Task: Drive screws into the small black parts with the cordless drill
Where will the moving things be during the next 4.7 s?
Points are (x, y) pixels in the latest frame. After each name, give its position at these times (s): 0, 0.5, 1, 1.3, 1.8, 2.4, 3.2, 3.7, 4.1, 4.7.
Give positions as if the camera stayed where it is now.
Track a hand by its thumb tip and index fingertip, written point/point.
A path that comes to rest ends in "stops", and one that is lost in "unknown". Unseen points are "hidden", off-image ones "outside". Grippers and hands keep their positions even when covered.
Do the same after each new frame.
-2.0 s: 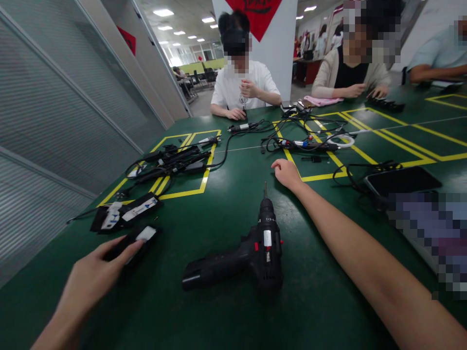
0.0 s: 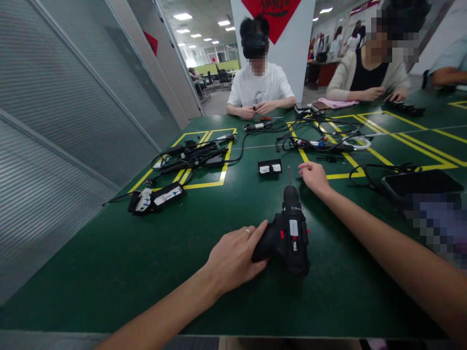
black cordless drill: (285, 240) (311, 171) (326, 176) (322, 186) (313, 198) (323, 186) (317, 188) (311, 190) (296, 189) (307, 187)
left hand: (267, 257)/(269, 220) (314, 199)/(302, 169) (273, 166)/(269, 157) (273, 166)/(271, 159) (272, 169)/(273, 165) (270, 164)/(271, 162) stops
right hand: (305, 170)/(298, 168) (305, 190)/(296, 179) (310, 175)/(307, 174) (305, 191)/(304, 181) (298, 205)/(294, 194) (307, 192)/(306, 189) (302, 195)/(300, 192) (295, 195)/(297, 200) (283, 199)/(280, 189) (291, 196)/(290, 195)

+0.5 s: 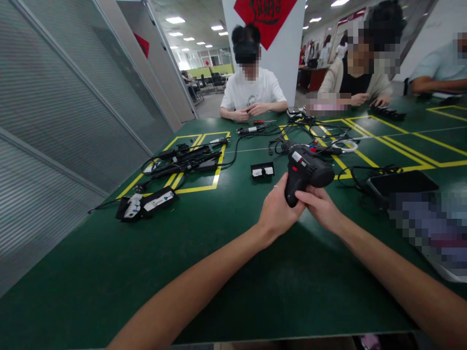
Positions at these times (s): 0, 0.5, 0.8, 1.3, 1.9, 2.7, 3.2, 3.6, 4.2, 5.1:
black cordless drill: (302, 175) (316, 180) (313, 190) (304, 202) (313, 190) (308, 191) (302, 193) (288, 192) (298, 191) (294, 191)
left hand: (305, 202)/(293, 174) (266, 171)/(262, 162) (266, 170)/(264, 163) (265, 173)/(266, 169) (263, 169)/(264, 166) stops
right hand: (296, 194)/(288, 184) (300, 180)/(297, 179) (296, 195)/(295, 185) (289, 209)/(286, 198) (297, 196)/(297, 193) (293, 199)/(291, 196) (287, 199)/(288, 204) (275, 203)/(273, 193) (283, 200)/(282, 199) (284, 199)/(282, 193)

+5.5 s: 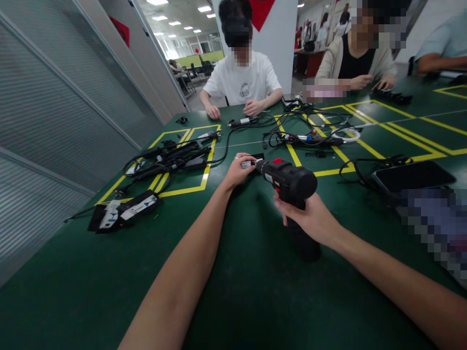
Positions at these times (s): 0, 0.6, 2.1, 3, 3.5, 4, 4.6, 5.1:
right hand: (276, 204)/(277, 197) (283, 206)/(281, 198) (283, 212)/(280, 204) stops

